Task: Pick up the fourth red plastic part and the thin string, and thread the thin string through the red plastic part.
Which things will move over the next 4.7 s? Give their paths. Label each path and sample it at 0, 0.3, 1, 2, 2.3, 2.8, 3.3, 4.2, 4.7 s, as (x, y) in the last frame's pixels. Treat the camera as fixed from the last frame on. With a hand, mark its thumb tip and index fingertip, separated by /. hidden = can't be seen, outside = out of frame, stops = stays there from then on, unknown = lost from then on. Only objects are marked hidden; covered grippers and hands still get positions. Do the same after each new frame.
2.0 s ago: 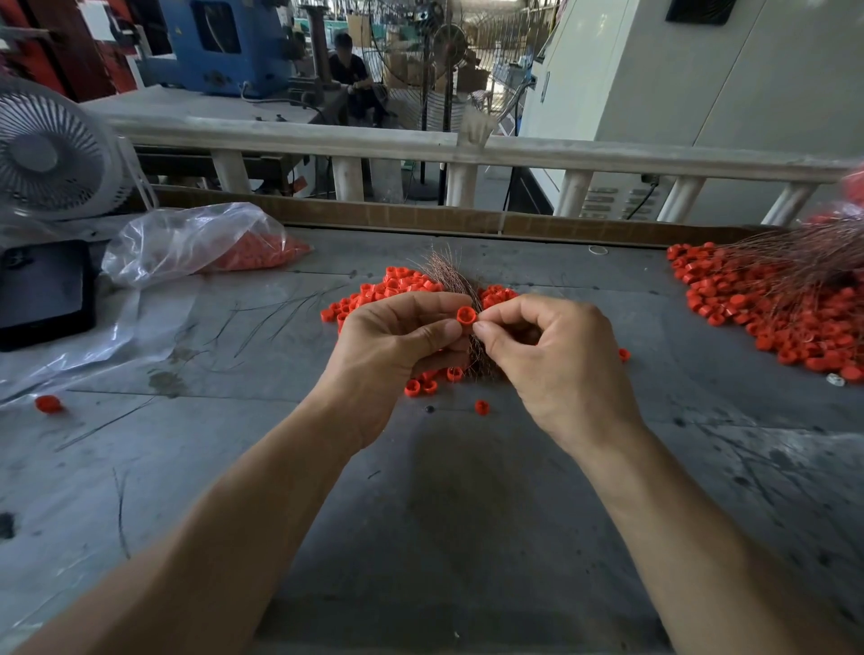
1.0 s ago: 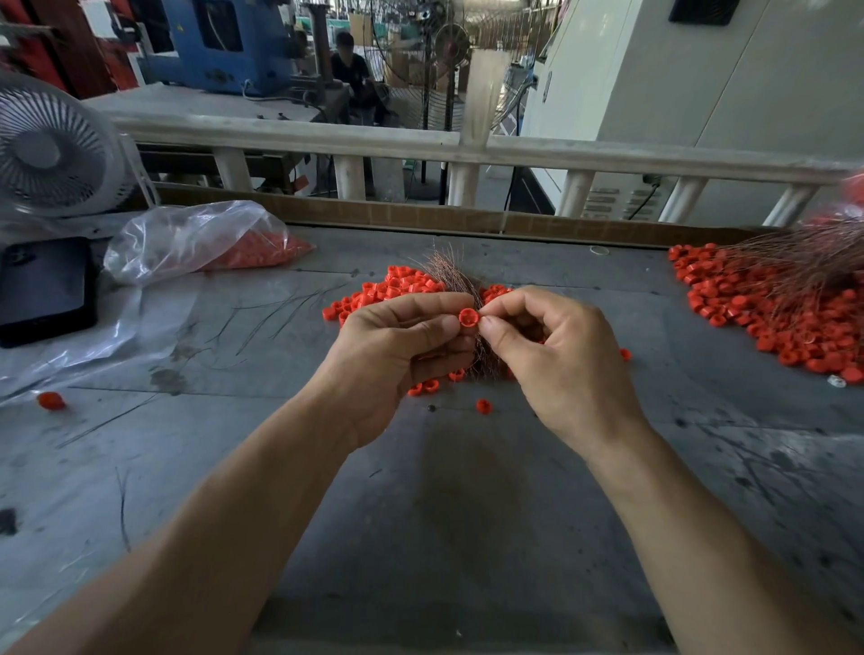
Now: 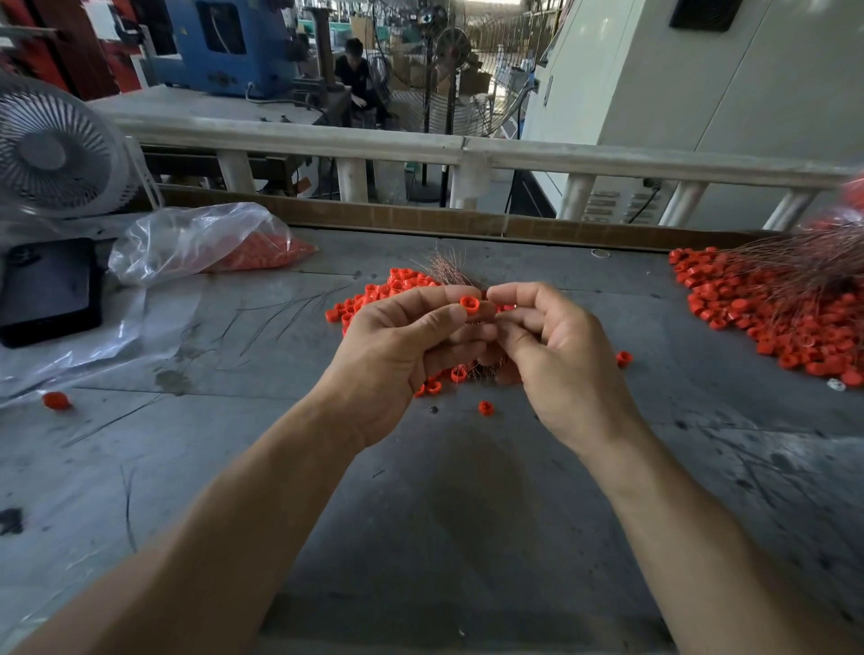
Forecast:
red plastic cap: (470, 304) (455, 299) (456, 306) (474, 321) (472, 322) (472, 327) (467, 320) (474, 321) (461, 296)
small red plastic plug: (486, 408) (486, 408) hidden (478, 320) (476, 322) (474, 327) (468, 320) (475, 321) (461, 296)
left hand: (458, 314)/(473, 299) (444, 308)/(458, 295) (447, 314)/(459, 303) (465, 332)/(482, 317) (465, 332)/(481, 318) (465, 334)/(482, 324) (459, 328)/(470, 326) (461, 325)/(475, 330) (457, 312)/(458, 299)
right hand: (497, 318)/(485, 294) (501, 314)/(504, 305) (467, 381)/(479, 377) (480, 325)/(478, 317) (482, 329)/(477, 321) (480, 332)/(475, 322) (480, 331)/(477, 320) (486, 319)/(488, 321) (477, 297)/(474, 300)

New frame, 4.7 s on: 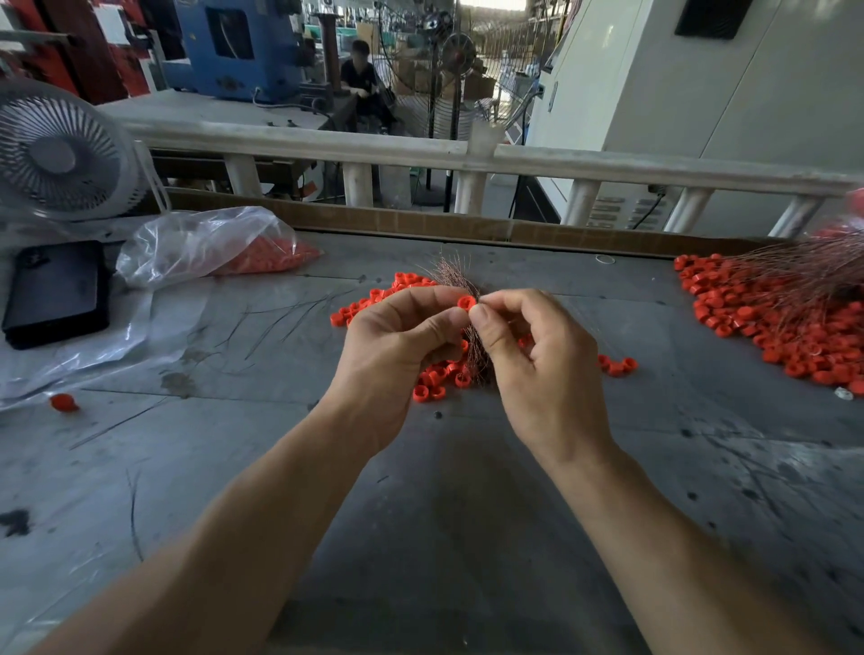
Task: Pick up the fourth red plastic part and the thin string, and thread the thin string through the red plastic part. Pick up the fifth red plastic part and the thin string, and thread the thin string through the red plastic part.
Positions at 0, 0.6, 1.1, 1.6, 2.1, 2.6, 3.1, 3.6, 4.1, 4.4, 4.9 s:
red plastic cap: (467, 303) (482, 318) (462, 326) (482, 355) (495, 330) hidden hidden hidden hidden hidden hidden
small red plastic plug: (467, 303) (482, 318) (462, 326) (482, 355) hidden hidden hidden hidden hidden hidden hidden
thin copper-colored string: hidden hidden (446, 316) (406, 312) (438, 309) (607, 331) hidden hidden hidden hidden hidden
thin copper-colored string: hidden hidden hidden hidden hidden hidden hidden hidden (507, 318) (499, 304) (486, 320)
left hand: (463, 318)/(463, 305) (464, 313)/(471, 327) (428, 299)/(434, 310) (388, 277)/(390, 279) (380, 274)/(385, 278) (384, 312)/(401, 305) (434, 329)/(436, 333) (484, 387)/(476, 364) (479, 374)/(468, 361) (496, 337)/(497, 329) (478, 319)/(479, 320)
right hand: (483, 304)/(480, 307) (477, 322)/(479, 317) (467, 335)/(462, 316) (490, 344)/(470, 347) (495, 333)/(488, 325) (619, 334)/(623, 345) (513, 341)/(512, 337) (493, 361)/(497, 346) (516, 314)/(517, 319) (511, 305)/(506, 293) (488, 327)/(486, 323)

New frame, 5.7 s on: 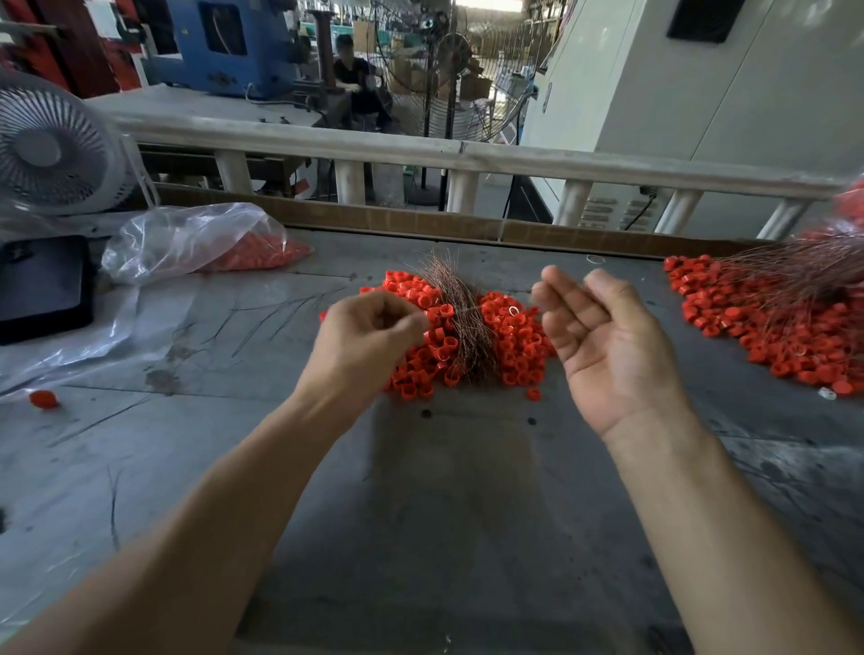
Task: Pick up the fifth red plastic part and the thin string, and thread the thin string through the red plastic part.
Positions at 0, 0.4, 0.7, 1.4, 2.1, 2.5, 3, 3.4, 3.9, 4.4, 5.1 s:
red plastic cap: hidden hidden hidden (444, 317) (456, 323) (456, 326) (463, 330) (459, 323) (463, 323) (462, 323) (460, 314)
thin copper-colored string: (547, 290) (570, 358) (556, 336) (464, 327) (469, 327) (466, 328) (473, 326) (469, 328) (474, 329) (474, 326) (471, 337)
left hand: (421, 321)/(422, 328) (412, 362)/(408, 354) (404, 384)/(410, 369) (430, 320)/(441, 316) (447, 338)/(459, 315) (457, 343)/(454, 322) (454, 342)/(468, 321) (455, 341)/(454, 320) (457, 339)/(458, 320) (448, 333)/(459, 312) (452, 324)/(462, 313)
right hand: (584, 276)/(584, 281) (592, 293)/(594, 300) (551, 308)/(554, 312) (476, 327)/(472, 327) (473, 329)/(469, 335) (471, 328)/(468, 333) (476, 324)/(475, 331) (472, 330)/(470, 339) (475, 329)/(474, 342) (480, 328)/(475, 333) (476, 343)/(464, 327)

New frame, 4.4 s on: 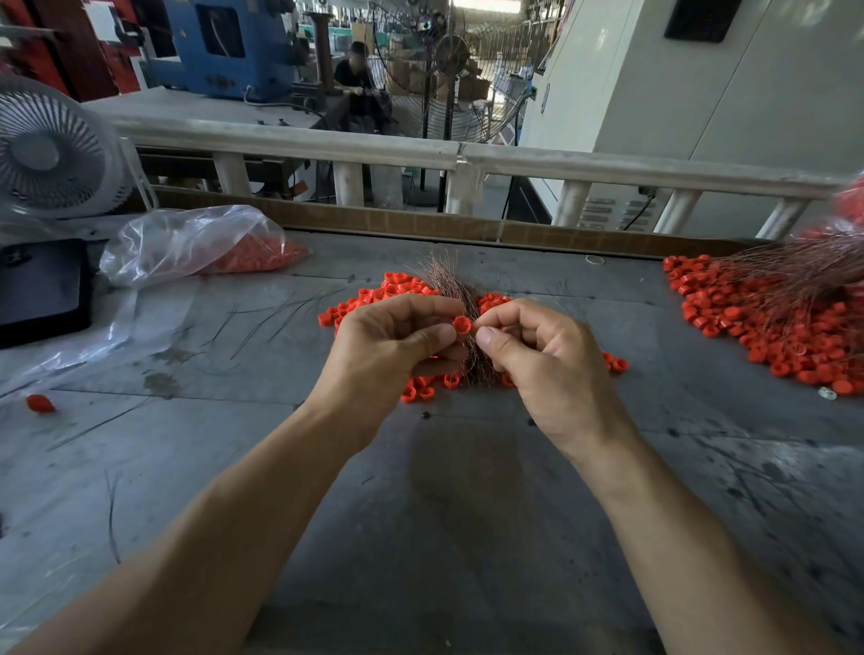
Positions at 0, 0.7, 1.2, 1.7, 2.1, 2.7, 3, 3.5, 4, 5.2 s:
small red plastic plug: (533, 396) (533, 396) (533, 396) (510, 357) (489, 320) (486, 315) (479, 316) (469, 325) (462, 322) (461, 320)
left hand: (447, 335)/(459, 313) (451, 325)/(461, 314) (447, 326)/(453, 319) (448, 328)/(454, 320) (449, 328)/(456, 321) (446, 324)/(452, 316) (459, 329)/(463, 321) (460, 336)/(464, 325) stops
right hand: (479, 330)/(475, 334) (475, 344)/(464, 328) (542, 356)/(553, 367) (508, 372)/(524, 373) (498, 320)/(492, 313) (495, 320)/(490, 313) (485, 320)/(483, 313) (475, 334)/(469, 326) (465, 330)/(464, 322) (461, 326)/(457, 309)

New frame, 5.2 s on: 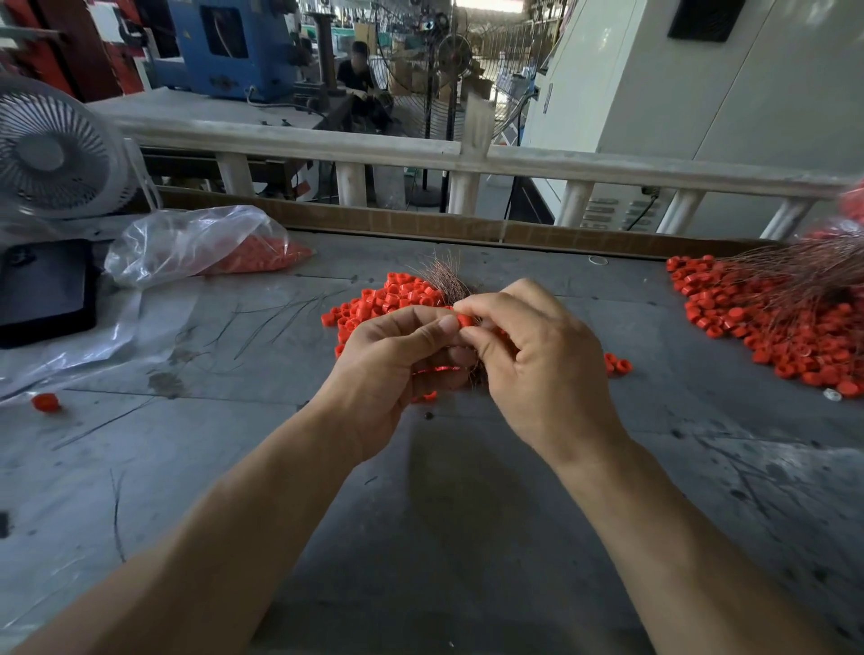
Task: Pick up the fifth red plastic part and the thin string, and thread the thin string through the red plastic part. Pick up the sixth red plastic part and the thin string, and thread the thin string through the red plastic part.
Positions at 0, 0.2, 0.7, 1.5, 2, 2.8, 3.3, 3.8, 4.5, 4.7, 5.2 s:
red plastic cap: (463, 320) (461, 321) (468, 330) (461, 336) (582, 319) hidden hidden hidden hidden hidden hidden
small red plastic plug: (464, 320) (461, 321) (468, 330) (461, 336) (582, 319) hidden hidden hidden hidden hidden hidden
thin copper-colored string: hidden hidden (460, 326) (452, 324) (574, 306) hidden hidden hidden hidden hidden hidden
thin copper-colored string: hidden hidden hidden hidden hidden hidden hidden (471, 342) (464, 324) (458, 316) (554, 298)
left hand: (453, 326)/(465, 329) (448, 325)/(458, 324) (454, 325)/(458, 329) (443, 324)/(447, 333) (417, 309)/(428, 320) (425, 326)/(430, 343) (427, 329)/(430, 345) (430, 332)/(431, 348) (456, 329)/(460, 320) (449, 307)/(447, 305) (424, 366)/(426, 363)
right hand: (464, 326)/(460, 309) (453, 326)/(457, 306) (463, 336)/(466, 300) (465, 340)/(453, 322) (583, 320)/(579, 316) (488, 347)/(490, 332) (469, 341)/(473, 336) (477, 344)/(479, 345) (466, 328)/(451, 301) (467, 323)/(463, 322) (569, 265)/(561, 272)

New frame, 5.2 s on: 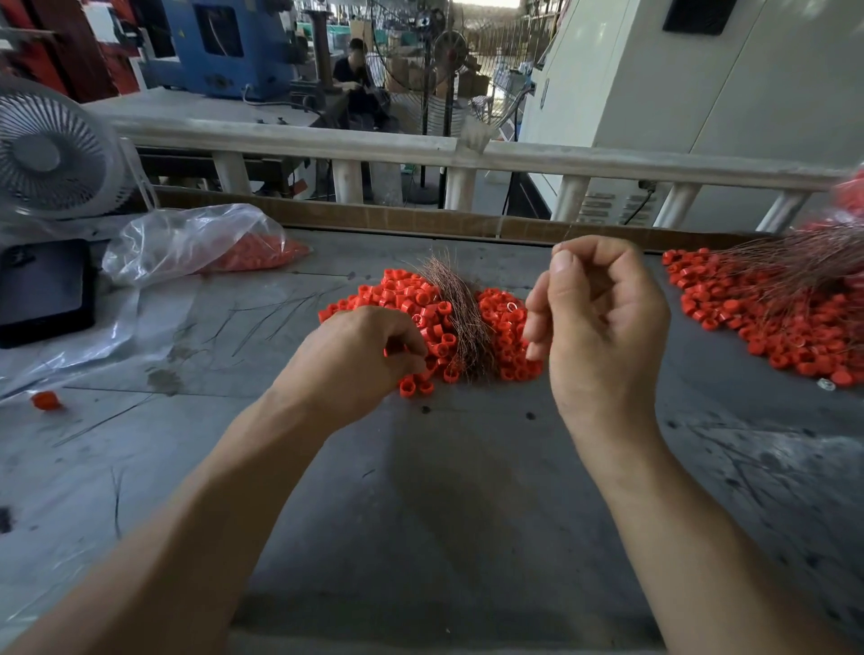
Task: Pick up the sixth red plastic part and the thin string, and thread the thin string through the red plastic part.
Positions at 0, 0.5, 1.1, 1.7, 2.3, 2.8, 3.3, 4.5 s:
red plastic cap: hidden hidden (437, 312) (450, 311) (458, 312) (454, 310) (443, 299) (454, 310)
thin copper-colored string: (547, 290) (528, 334) (469, 306) (464, 315) (470, 315) (473, 314) (469, 317) (467, 324)
left hand: (420, 361)/(423, 358) (431, 360)/(427, 357) (437, 331)/(441, 304) (447, 332)/(453, 303) (445, 324)/(459, 298) (445, 325)/(454, 303) (439, 307)/(448, 296) (448, 318)/(454, 306)
right hand: (561, 258)/(553, 264) (534, 297)/(533, 305) (486, 308)/(472, 304) (473, 319)/(467, 324) (478, 319)/(470, 325) (486, 316)/(466, 322) (481, 317)/(455, 339) (487, 307)/(487, 300)

